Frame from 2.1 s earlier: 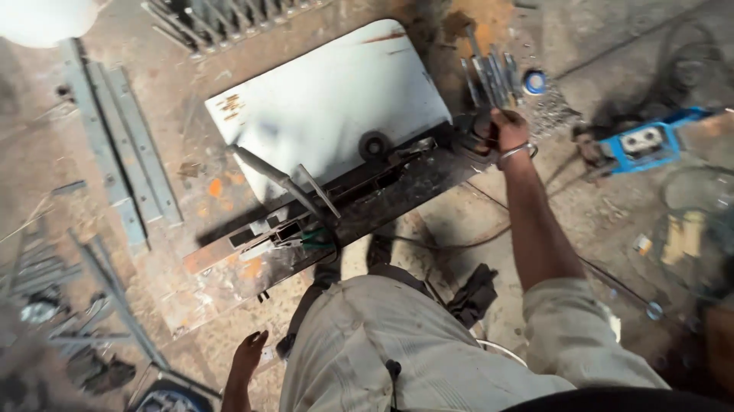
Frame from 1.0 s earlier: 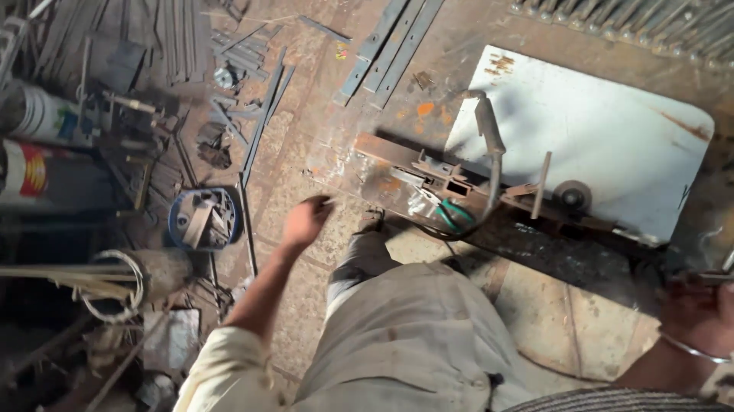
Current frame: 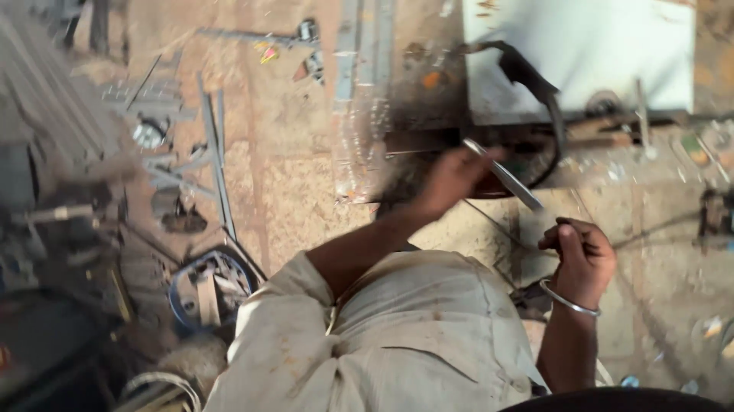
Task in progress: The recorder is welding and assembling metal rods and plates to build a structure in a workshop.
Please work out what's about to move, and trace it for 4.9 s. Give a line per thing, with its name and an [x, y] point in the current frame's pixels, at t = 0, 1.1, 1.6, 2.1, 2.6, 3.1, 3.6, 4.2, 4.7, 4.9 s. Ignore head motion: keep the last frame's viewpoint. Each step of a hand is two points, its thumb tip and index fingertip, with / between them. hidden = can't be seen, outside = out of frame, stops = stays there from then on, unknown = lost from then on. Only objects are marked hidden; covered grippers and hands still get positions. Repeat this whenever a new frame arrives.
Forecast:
welding torch: [525, 71] [525, 71] [525, 71] [525, 71] [525, 71] [525, 71] [525, 71] [525, 71] [525, 71] [509, 49]
small flat metal plate: hidden hidden hidden [431, 152] [424, 148] [449, 159] [482, 102] [502, 110] hidden hidden
left hand: [493, 152]/[495, 169] [494, 131]/[487, 122] [477, 147]/[473, 132] [471, 138]/[472, 127] [475, 137]/[475, 124] [476, 140]/[479, 125] [475, 137]/[477, 125] [472, 137]/[476, 125] [472, 138]/[466, 125] [473, 137]/[467, 124]
right hand: [563, 231]/[561, 223] [441, 233]/[439, 229] [437, 155]/[434, 161] [424, 164]/[431, 170] [406, 159]/[430, 171] [442, 188]/[441, 185] [494, 127]/[495, 130] [494, 129]/[498, 128] [545, 80]/[555, 89] [518, 74]/[549, 62]

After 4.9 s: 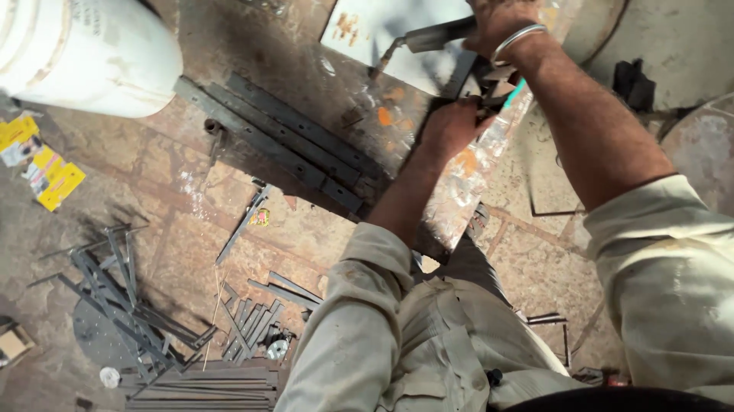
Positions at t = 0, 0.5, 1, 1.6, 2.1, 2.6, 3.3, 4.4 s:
welding torch: [434, 38] [519, 22] [583, 185] [480, 197] [455, 183] [452, 173] stops
left hand: [496, 116]/[473, 111] [487, 117]/[468, 114] [483, 114]/[460, 113] [472, 110]/[459, 88] [473, 110]/[461, 94] [470, 108]/[460, 91] stops
right hand: [464, 41]/[473, 4] [532, 63]/[552, 39] [564, 206]/[552, 210] [481, 205]/[474, 214] [460, 186]/[441, 196] [457, 175]/[438, 187] stops

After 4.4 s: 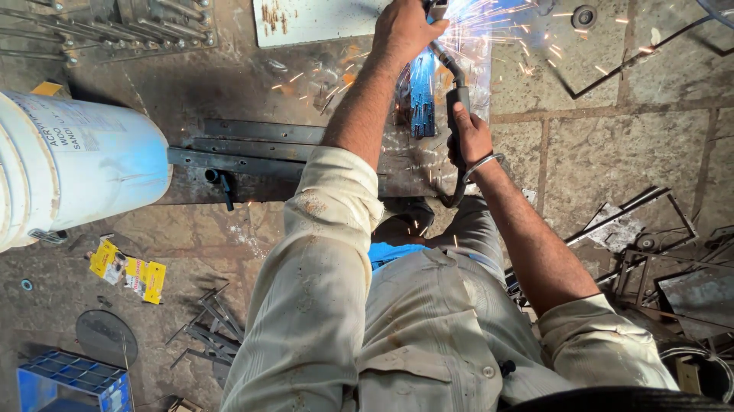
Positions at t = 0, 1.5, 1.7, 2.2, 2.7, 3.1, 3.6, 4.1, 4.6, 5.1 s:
welding torch: [458, 102] [537, 164] [474, 162] [403, 116] [392, 92] [393, 88] [398, 89] [397, 87] [398, 88] [400, 97]
left hand: [445, 26]/[426, 11] [419, 71]/[408, 64] [405, 90]/[411, 92] [401, 98]/[420, 107] [395, 93]/[423, 113] [391, 87]/[421, 110] [388, 83]/[418, 108] [384, 79]/[417, 103] [388, 82]/[417, 105] [392, 89]/[418, 112]
right hand: [460, 103]/[454, 125] [557, 175]/[533, 164] [481, 175]/[479, 159] [400, 133]/[417, 127] [387, 105]/[401, 113] [387, 100]/[401, 108] [385, 97]/[399, 106] [386, 97]/[400, 105] [390, 99]/[397, 107] [390, 107]/[403, 112]

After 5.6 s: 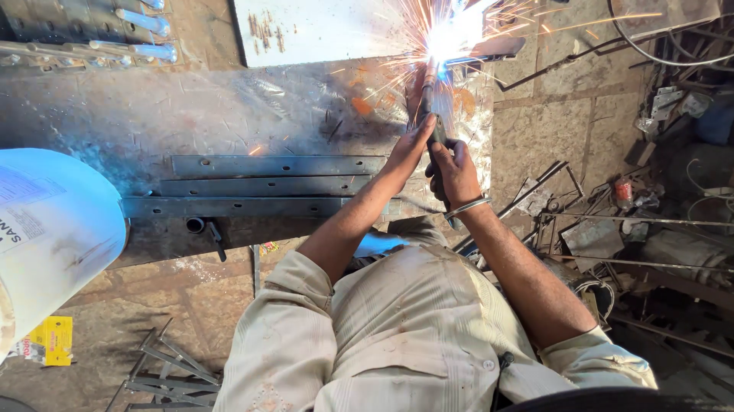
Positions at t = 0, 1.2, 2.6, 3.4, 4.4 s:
welding torch: [436, 128] [440, 135] [444, 136] [459, 137] [453, 138]
left hand: [429, 120]/[442, 142] [438, 128]/[443, 140] [440, 132]/[443, 152] [468, 146]/[440, 136] [460, 141]/[451, 148]
right hand: [436, 144]/[436, 147] [444, 152]/[445, 150] [447, 154]/[448, 151] [469, 160]/[476, 150] [456, 154]/[466, 155]

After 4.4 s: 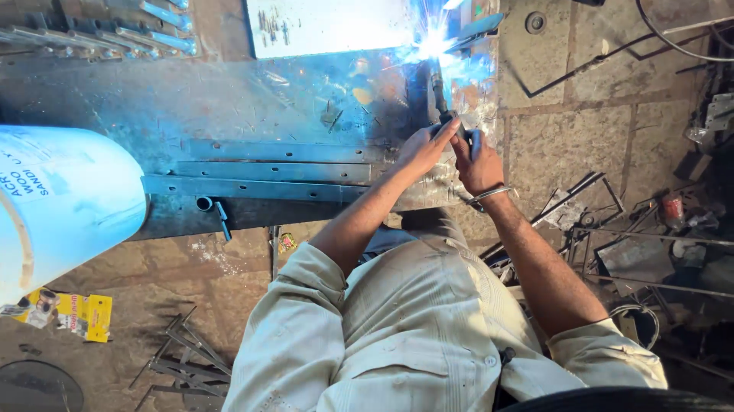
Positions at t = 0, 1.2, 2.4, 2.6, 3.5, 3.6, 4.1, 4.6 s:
welding torch: [451, 124] [459, 120] [462, 122] stops
left hand: [456, 125]/[452, 136] [464, 125]/[457, 143] [449, 142]/[471, 120] [467, 129]/[457, 136] [470, 130]/[459, 142] [471, 129]/[450, 136] [453, 142]/[475, 122] [467, 136]/[467, 125]
right hand: [451, 138]/[465, 142] [464, 136]/[472, 141] [470, 138]/[479, 146] [471, 138]/[479, 143] [473, 138]/[479, 143] stops

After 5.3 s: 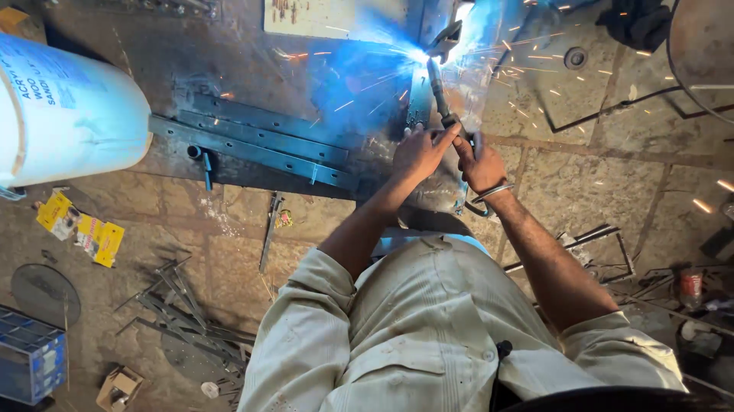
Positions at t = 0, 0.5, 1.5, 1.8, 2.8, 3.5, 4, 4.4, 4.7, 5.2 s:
welding torch: [452, 126] [535, 116] [651, 32] [677, 12] outside [547, 12] [544, 19] [547, 17] [562, 16] [564, 17]
left hand: [446, 143]/[461, 125] [452, 145]/[428, 138] [472, 184]/[448, 178] [492, 162]/[472, 159] [551, 47]/[514, 67] [544, 30]/[508, 58] [547, 33]/[515, 51] [550, 32]/[516, 52] [560, 31]/[515, 53] [562, 31]/[516, 61]
right hand: [455, 140]/[465, 146] [538, 126]/[538, 131] [685, 35]/[676, 17] [713, 15]/outside outside [574, 13]/[559, 3] [570, 21]/[558, 7] [572, 19]/[562, 6] [592, 15]/[572, 7] [594, 17]/[575, 9]

